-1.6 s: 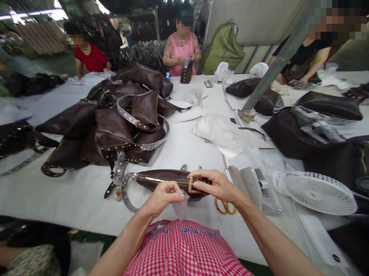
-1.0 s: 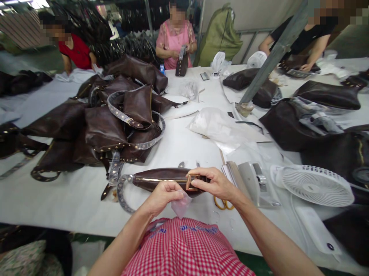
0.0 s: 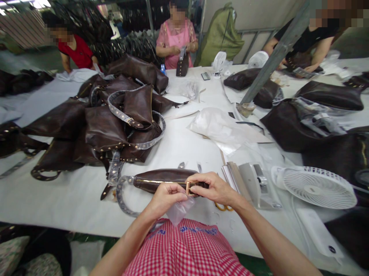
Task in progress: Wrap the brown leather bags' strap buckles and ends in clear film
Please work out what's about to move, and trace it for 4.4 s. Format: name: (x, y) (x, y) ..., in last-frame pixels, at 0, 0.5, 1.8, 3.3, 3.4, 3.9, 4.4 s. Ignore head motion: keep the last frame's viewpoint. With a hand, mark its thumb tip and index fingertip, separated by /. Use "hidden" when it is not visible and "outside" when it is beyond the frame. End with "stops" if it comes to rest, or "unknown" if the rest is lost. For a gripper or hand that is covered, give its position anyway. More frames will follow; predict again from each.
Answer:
brown leather bag with studded strap: (168, 180) (167, 178) (170, 179) (182, 178) (181, 176) (181, 177) (183, 179)
clear plastic film sleeve: (180, 209) (178, 202) (176, 200) (187, 198) (187, 197) (187, 204) (189, 210)
left hand: (187, 198)/(188, 198) (185, 191)/(186, 191) (189, 187)/(186, 192) (198, 197)/(197, 200) (197, 197)/(196, 201) (196, 201)/(197, 204) (198, 205)/(204, 213)
right hand: (192, 189)/(186, 189) (192, 189)/(182, 191) (199, 188)/(193, 188) (207, 192)/(202, 191) (207, 192)/(206, 193) stops

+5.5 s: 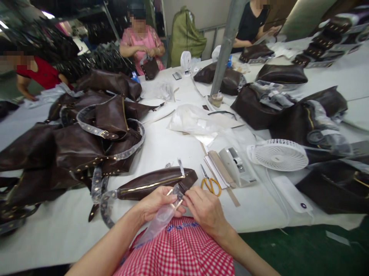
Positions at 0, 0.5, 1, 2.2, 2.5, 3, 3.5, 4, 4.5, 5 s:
clear plastic film sleeve: (164, 215) (162, 219) (160, 215) (160, 214) (160, 212) (162, 211) (156, 211) (162, 203) (163, 205) (160, 212)
left hand: (179, 199)/(183, 200) (182, 202)/(183, 200) (180, 198)/(182, 196) (179, 195)/(183, 194) (180, 194)/(183, 193) (179, 196)/(184, 195) (168, 196)/(174, 193) (171, 201)/(171, 195) (171, 202)/(172, 206) (172, 206)/(177, 205)
right hand: (186, 197)/(186, 201) (181, 188)/(184, 194) (181, 182)/(185, 189) (184, 191)/(185, 193) (184, 191)/(184, 194) (187, 191)/(188, 196) (187, 192)/(179, 177) (178, 189)/(181, 190) (176, 185)/(184, 192) (176, 191)/(181, 196)

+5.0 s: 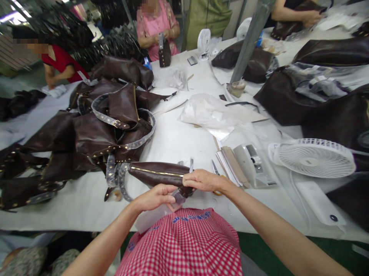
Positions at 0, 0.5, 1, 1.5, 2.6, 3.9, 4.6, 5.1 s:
clear plastic film sleeve: (167, 205) (173, 199) (175, 196) (173, 192) (173, 189) (176, 187) (167, 199) (165, 211)
left hand: (179, 202)/(185, 201) (178, 201)/(182, 193) (177, 199)/(180, 188) (177, 190)/(177, 190) (175, 184)/(173, 183) (179, 183)/(177, 187) (175, 195)/(174, 194) (179, 197)/(183, 206)
right hand: (184, 186)/(189, 191) (183, 190)/(182, 192) (182, 188)/(180, 190) (181, 187)/(179, 188) (180, 183)/(176, 183) (180, 185)/(177, 182) (182, 199)/(174, 186) (183, 203)/(178, 193)

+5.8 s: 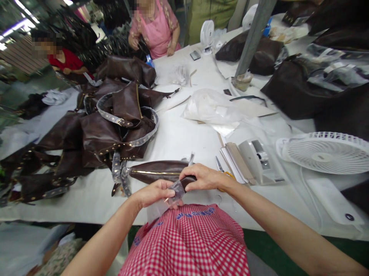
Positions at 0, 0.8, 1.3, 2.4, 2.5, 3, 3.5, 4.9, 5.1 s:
clear plastic film sleeve: (169, 199) (170, 199) (168, 198) (170, 198) (171, 197) (171, 196) (167, 196) (174, 193) (175, 194)
left hand: (178, 194)/(182, 197) (182, 186)/(183, 194) (182, 194)/(184, 192) (182, 182)/(181, 192) (182, 182)/(181, 192) (180, 181)/(181, 188) (180, 173)/(183, 187) (186, 173)/(186, 186) (186, 174)/(186, 186)
right hand: (186, 191)/(179, 183) (190, 182)/(189, 183) (187, 182)/(186, 183) (188, 183)/(184, 178) (191, 186)/(183, 178) (189, 185)/(183, 177) (188, 178)/(185, 169) (200, 179)/(200, 184) (201, 178)/(199, 182)

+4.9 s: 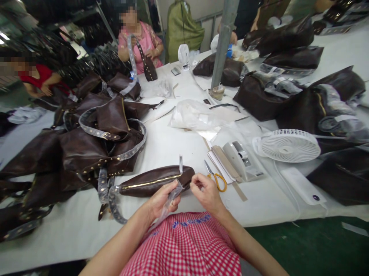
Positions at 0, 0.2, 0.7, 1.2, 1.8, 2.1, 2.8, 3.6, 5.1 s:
brown leather bag with studded strap: (156, 181) (156, 181) (157, 182) (156, 182) (155, 184) (154, 184) (153, 184) (148, 184) (147, 187)
clear plastic film sleeve: (168, 202) (170, 203) (181, 198) (180, 199) (177, 203) (175, 207) (170, 204) (161, 204) (157, 209)
left hand: (178, 180)/(179, 193) (179, 180)/(180, 193) (185, 184)/(189, 191) (185, 182)/(185, 193) (184, 184)/(187, 194) (186, 186)/(188, 197) (182, 185)/(184, 195) (170, 205)/(173, 200) (167, 195)/(169, 199)
right hand: (192, 184)/(192, 189) (193, 182)/(191, 187) (189, 187)/(189, 192) (188, 187)/(188, 194) (190, 192)/(186, 185) (191, 193)/(189, 191) (193, 193)/(188, 183) (183, 195)/(174, 185) (178, 198)/(170, 197)

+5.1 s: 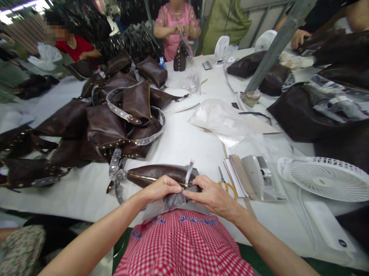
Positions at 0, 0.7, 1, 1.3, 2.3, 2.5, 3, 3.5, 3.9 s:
brown leather bag with studded strap: (163, 177) (158, 182) (157, 182) (157, 183) (148, 187) (148, 186) (148, 186) (148, 186) (152, 185)
clear plastic film sleeve: (170, 202) (166, 208) (164, 208) (167, 184) (136, 182) (136, 181) (138, 180) (158, 183) (154, 202)
left hand: (182, 191)/(182, 196) (182, 202)/(181, 199) (182, 194)/(177, 188) (169, 188)/(172, 182) (157, 183)/(158, 186) (157, 184)/(158, 186) (157, 183)/(158, 186) (155, 184)/(161, 180) (162, 206)/(164, 201)
right hand: (193, 197)/(184, 194) (190, 213)/(184, 206) (186, 206)/(178, 197) (179, 181)/(177, 181) (167, 181)/(168, 178) (166, 182)/(167, 178) (165, 181)/(168, 180) (171, 185)/(170, 178) (174, 206)/(171, 185)

